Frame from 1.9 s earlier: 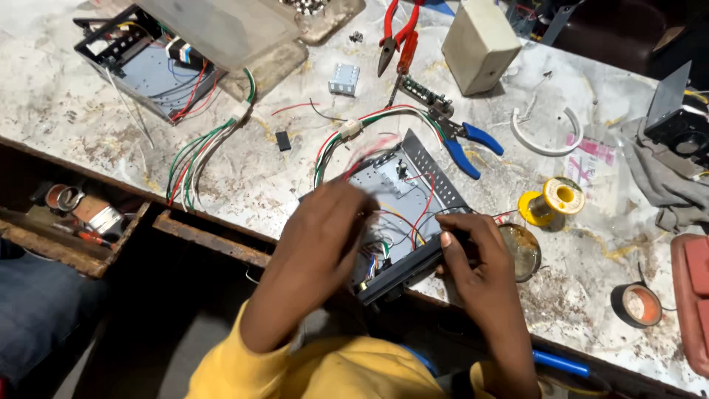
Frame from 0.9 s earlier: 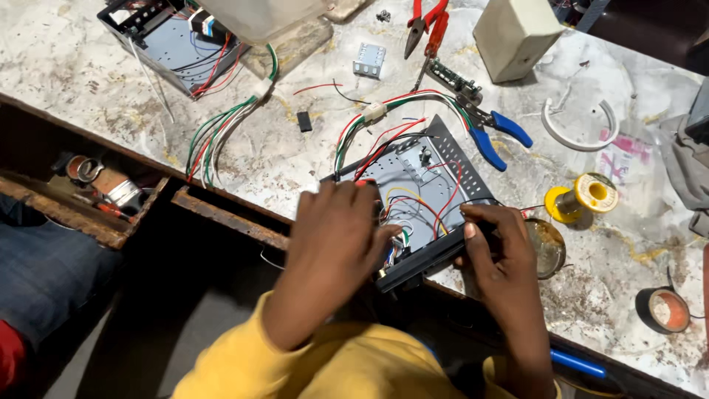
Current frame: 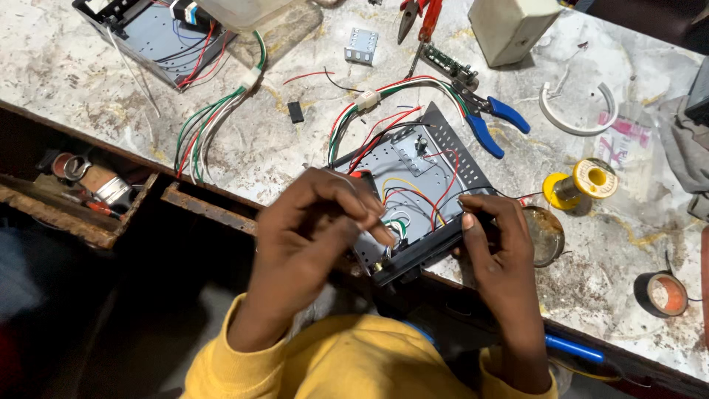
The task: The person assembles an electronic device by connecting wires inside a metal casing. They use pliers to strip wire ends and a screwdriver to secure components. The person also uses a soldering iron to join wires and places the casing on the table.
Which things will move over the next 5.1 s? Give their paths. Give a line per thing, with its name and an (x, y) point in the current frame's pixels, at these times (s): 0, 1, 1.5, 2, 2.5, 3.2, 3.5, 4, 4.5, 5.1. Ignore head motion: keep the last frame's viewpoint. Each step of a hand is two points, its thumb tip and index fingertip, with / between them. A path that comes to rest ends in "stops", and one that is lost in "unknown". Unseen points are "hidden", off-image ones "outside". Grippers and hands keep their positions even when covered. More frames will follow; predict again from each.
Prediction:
left hand: (363, 218)/(359, 208) (355, 201)/(350, 162) (407, 240)/(421, 232) (392, 235)/(412, 237) (392, 236)/(412, 237) (400, 235)/(415, 224) (397, 239)/(429, 218) (393, 234)/(421, 233) (407, 213)/(429, 214) (443, 215)/(438, 197)
right hand: (466, 218)/(463, 201) (461, 226)/(450, 212) (469, 240)/(460, 226) (466, 250)/(466, 234) (471, 252)/(468, 237) (469, 251)/(467, 236) (468, 252)/(466, 235) (464, 254)/(461, 239) (468, 252)/(466, 237) (467, 250)/(468, 232)

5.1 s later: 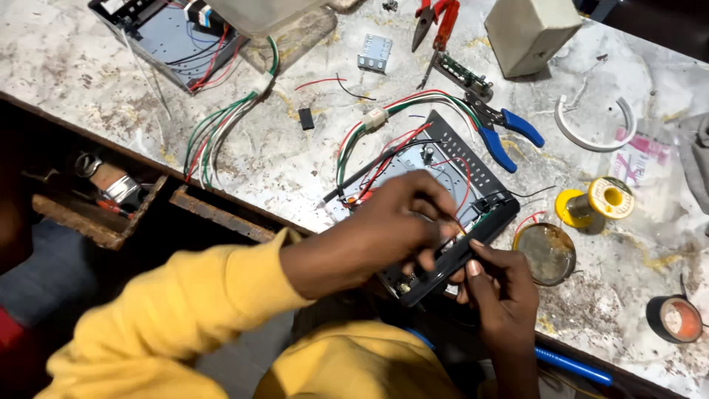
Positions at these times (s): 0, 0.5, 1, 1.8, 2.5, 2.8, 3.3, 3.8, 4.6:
open metal casing with wiring: (428, 206) (414, 196) (416, 204) (412, 205) (415, 204) (414, 201) (414, 210) (412, 217) (429, 213)
thin white wire: hidden (450, 255) (519, 260) (492, 272) (489, 268) (493, 269) (495, 272) (494, 272) (491, 259)
left hand: (449, 234)/(445, 215) (409, 284)/(450, 245) (395, 242)/(407, 223) (393, 244)/(423, 217) (402, 252)/(388, 246) (401, 250)/(393, 239) (382, 251)/(395, 234) (366, 238)/(366, 226) (407, 235)/(413, 200)
right hand: (473, 268)/(475, 249) (445, 277)/(453, 258) (481, 245)/(473, 235) (450, 252)/(448, 241) (452, 250)/(450, 240) (453, 249)/(451, 239) (455, 250)/(450, 244) (458, 256)/(454, 244) (461, 247)/(447, 234)

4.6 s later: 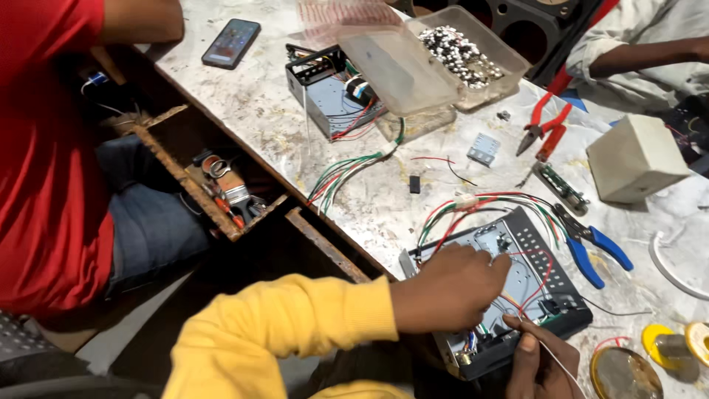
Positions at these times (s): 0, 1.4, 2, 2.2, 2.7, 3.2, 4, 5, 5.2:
open metal casing with wiring: (498, 290) (502, 294) (502, 294) (502, 294) (502, 294) (502, 294) (502, 294) (476, 280) (476, 280)
thin white wire: (554, 357) (480, 320) (489, 342) (484, 343) (496, 262) (492, 233) (558, 246) (501, 237) (498, 237)
left hand: (480, 300)/(493, 270) (507, 280)/(504, 279) (498, 288)/(499, 276) (495, 307)/(497, 285) (504, 257)/(501, 255) (503, 233)/(497, 257) (486, 251)/(484, 239) (453, 272)/(457, 258) (451, 274)/(454, 258)
right hand: (524, 334)/(510, 318) (511, 326)/(507, 291) (498, 308)/(504, 299) (502, 307)/(508, 304) (499, 308)/(503, 304) (508, 298)/(516, 289) (534, 243)/(545, 233) (510, 242)/(510, 230) (508, 250)/(514, 236)

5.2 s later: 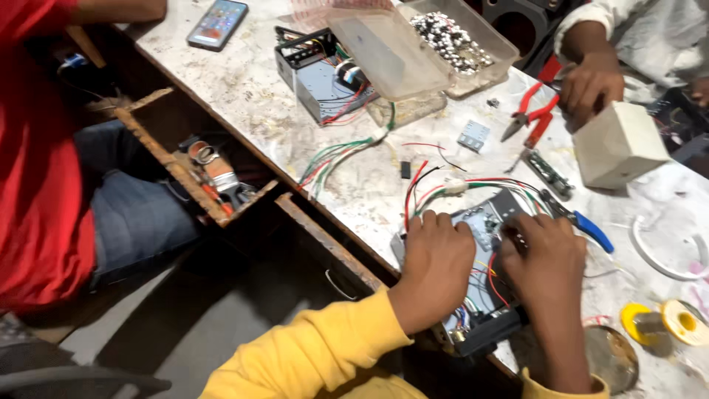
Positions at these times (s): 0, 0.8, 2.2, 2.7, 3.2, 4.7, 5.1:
thin white wire: (496, 228) (501, 229) (515, 241) (503, 237) (514, 240) (475, 246) (483, 238)
blue-handled wire stripper: (572, 219) (572, 219) (567, 223) (633, 228) (529, 243) (591, 221) (600, 250)
left hand: (451, 264)/(455, 249) (456, 257)/(461, 244) (506, 244)/(506, 241) (500, 237)/(494, 236) (504, 242)/(506, 240) (505, 252)/(469, 250) (488, 252)/(483, 236)
right hand: (505, 242)/(511, 228) (501, 244)/(510, 228) (560, 240)/(584, 218) (694, 225)/(636, 185) (542, 281)/(541, 227) (577, 224)/(603, 211) (683, 284)/outside

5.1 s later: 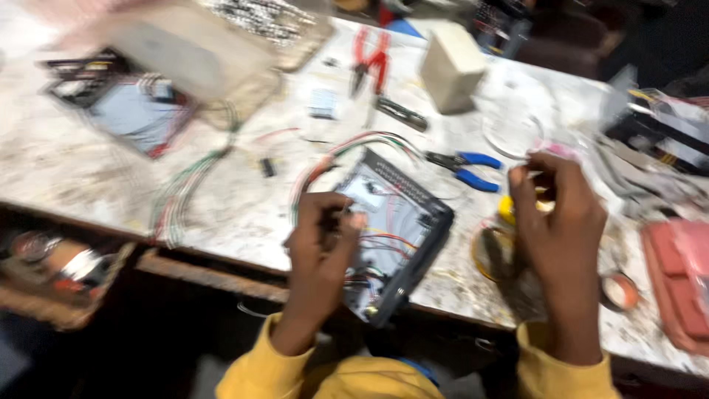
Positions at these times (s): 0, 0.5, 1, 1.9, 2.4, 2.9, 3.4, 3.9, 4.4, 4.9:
thin white wire: (349, 211) (395, 229) (405, 246) (391, 233) hidden hidden hidden hidden hidden hidden
round flux tin: (496, 253) (510, 251) (409, 256) (473, 234) (518, 250) stops
left hand: (358, 222)/(349, 208) (389, 235)/(392, 226) (402, 255)/(394, 245) (389, 235)/(379, 229) (366, 198)/(359, 196) (366, 182)/(358, 160) (375, 190)/(358, 185) (368, 195)/(362, 189) (371, 192)/(364, 181) (373, 192)/(363, 179)
right hand: (516, 175)/(535, 166) (484, 275)/(558, 239) (399, 290)/(461, 246) (458, 262)/(527, 229) (568, 350)/(570, 360) (600, 347)/(599, 355) (459, 272)/(470, 257) (425, 236)/(453, 214) stops

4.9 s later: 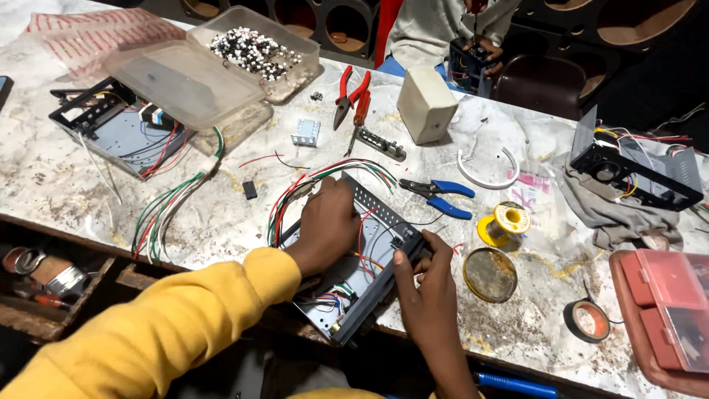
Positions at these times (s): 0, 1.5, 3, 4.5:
open metal casing with wiring: (354, 259) (350, 265) (290, 211) (290, 218)
red-handled screwdriver: (359, 116) (359, 116) (413, 82) (400, 204)
left hand: (352, 213)/(343, 200) (355, 205)/(348, 202) (311, 181)/(319, 170) (311, 183)/(318, 163)
right hand: (398, 255)/(424, 235) (379, 306)/(413, 236) (415, 82)/(451, 53) (415, 201)/(401, 206)

